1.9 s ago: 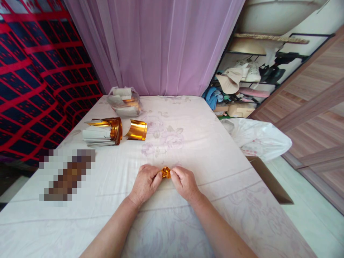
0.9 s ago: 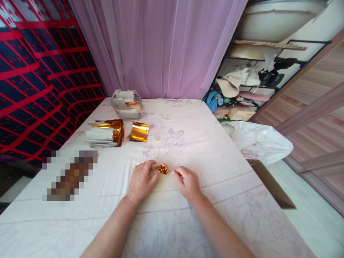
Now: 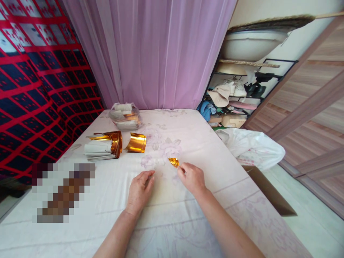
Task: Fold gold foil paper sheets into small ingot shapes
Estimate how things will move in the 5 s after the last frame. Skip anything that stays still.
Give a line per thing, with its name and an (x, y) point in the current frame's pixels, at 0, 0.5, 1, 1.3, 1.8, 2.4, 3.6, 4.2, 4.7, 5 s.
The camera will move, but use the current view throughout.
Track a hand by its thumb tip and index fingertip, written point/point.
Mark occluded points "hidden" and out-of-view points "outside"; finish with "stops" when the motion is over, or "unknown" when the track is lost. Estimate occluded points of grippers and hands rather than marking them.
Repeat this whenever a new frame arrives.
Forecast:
small folded gold foil ingot: (174, 162) (196, 137) (196, 132) stops
gold foil sheet with white back: (137, 143) (137, 143) (137, 143) (137, 143) (137, 143) (137, 143) (138, 147) (153, 167) (156, 172) (158, 172)
left hand: (152, 177)/(154, 173) (151, 176)/(154, 174) (152, 177)/(154, 175) (152, 176)/(155, 174) (147, 173)/(151, 171) (132, 167)/(135, 166) (133, 167)/(135, 165) (144, 170)/(147, 166) (153, 178)/(158, 175) (154, 180)/(159, 177)
right hand: (181, 167)/(181, 172) (199, 141)/(199, 142) (199, 137)/(200, 140) (199, 142)/(198, 143) (172, 150)/(170, 150) (138, 153)/(138, 153) (150, 156)/(147, 159) (162, 180)/(158, 181) (165, 165)/(166, 156) (167, 163)/(167, 156)

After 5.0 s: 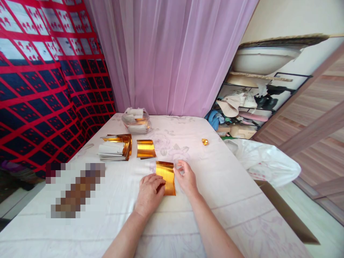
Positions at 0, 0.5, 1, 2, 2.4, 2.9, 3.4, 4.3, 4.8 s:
gold foil sheet with white back: (166, 178) (167, 178) (169, 176) (177, 186) (177, 188) (177, 189) (176, 189) (181, 178) (184, 176)
left hand: (162, 186)/(167, 183) (163, 188)/(168, 185) (163, 187)/(167, 182) (160, 191)/(173, 186) (162, 191)/(172, 184) (169, 192)/(170, 183) (169, 191)/(170, 178) (176, 171)/(170, 173) (176, 167)/(169, 170)
right hand: (175, 169)/(176, 162) (174, 170)/(173, 162) (179, 163)/(179, 165) (192, 197)/(184, 192) (189, 193)/(185, 193) (183, 187)/(183, 189) (184, 185)/(182, 180) (185, 169)/(183, 171) (191, 167)/(189, 172)

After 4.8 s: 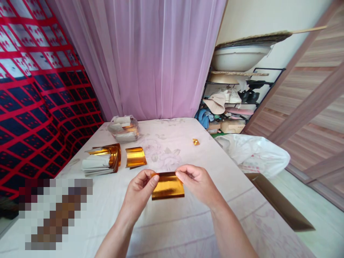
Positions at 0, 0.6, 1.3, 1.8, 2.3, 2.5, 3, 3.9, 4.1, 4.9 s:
left hand: (160, 177)/(156, 179) (159, 177)/(154, 180) (158, 175)/(154, 180) (156, 183)/(157, 177) (158, 185)/(159, 181) (158, 185)/(161, 186) (161, 190)/(161, 185) unknown
right hand: (177, 173)/(176, 179) (178, 173)/(177, 179) (177, 172)/(177, 179) (173, 178)/(172, 182) (173, 180)/(173, 181) (173, 180)/(171, 181) (171, 182)/(167, 185) (172, 195)/(171, 196) (176, 196)/(175, 196) (167, 206)/(167, 187)

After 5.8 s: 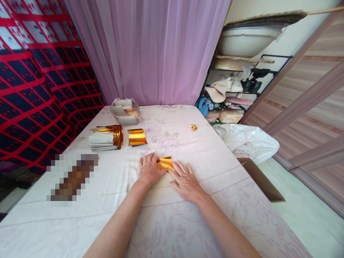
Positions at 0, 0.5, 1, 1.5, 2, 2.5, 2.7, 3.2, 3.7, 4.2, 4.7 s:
left hand: (165, 169)/(159, 161) (162, 171)/(159, 161) (156, 173)/(159, 162) (157, 173)/(159, 162) (154, 174)/(159, 162) (167, 187)/(167, 173) (162, 184)/(162, 172) (158, 187)/(161, 174) (158, 186)/(161, 175) (159, 175)/(160, 174) (158, 173)/(158, 173)
right hand: (169, 183)/(167, 169) (169, 183)/(167, 169) (169, 182)/(168, 169) (162, 187)/(160, 173) (174, 182)/(172, 173) (173, 183)/(171, 173) (173, 182)/(171, 173) (172, 182)/(170, 172) (165, 187)/(163, 171) (172, 173)/(170, 172) (173, 172)/(170, 170)

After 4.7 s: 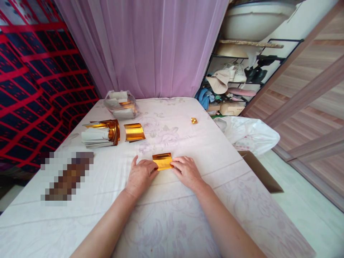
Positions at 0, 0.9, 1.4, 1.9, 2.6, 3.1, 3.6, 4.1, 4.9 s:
left hand: (157, 169)/(157, 169) (157, 168)/(155, 171) (156, 167)/(154, 168) (166, 180)/(167, 170) (168, 184)/(167, 171) stops

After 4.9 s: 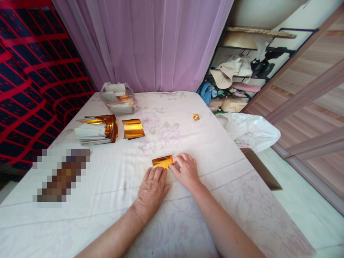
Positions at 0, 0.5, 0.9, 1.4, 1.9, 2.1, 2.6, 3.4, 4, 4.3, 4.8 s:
left hand: (168, 183)/(167, 170) (171, 182)/(169, 169) (163, 185)/(161, 173) (160, 186)/(158, 173) (160, 179)/(160, 168) (160, 179)/(160, 169) (170, 181)/(168, 169) (157, 165)/(153, 157) (155, 167)/(157, 163) (152, 168)/(157, 166) (158, 166)/(158, 163)
right hand: (171, 165)/(173, 164) (174, 164)/(173, 165) (174, 163)/(173, 164) (175, 163)/(172, 163) (166, 179)/(162, 168) (174, 178)/(169, 168) (175, 178)/(170, 168) (173, 168)/(171, 170) (177, 166)/(175, 157) (176, 166)/(174, 164) (179, 166)/(175, 166)

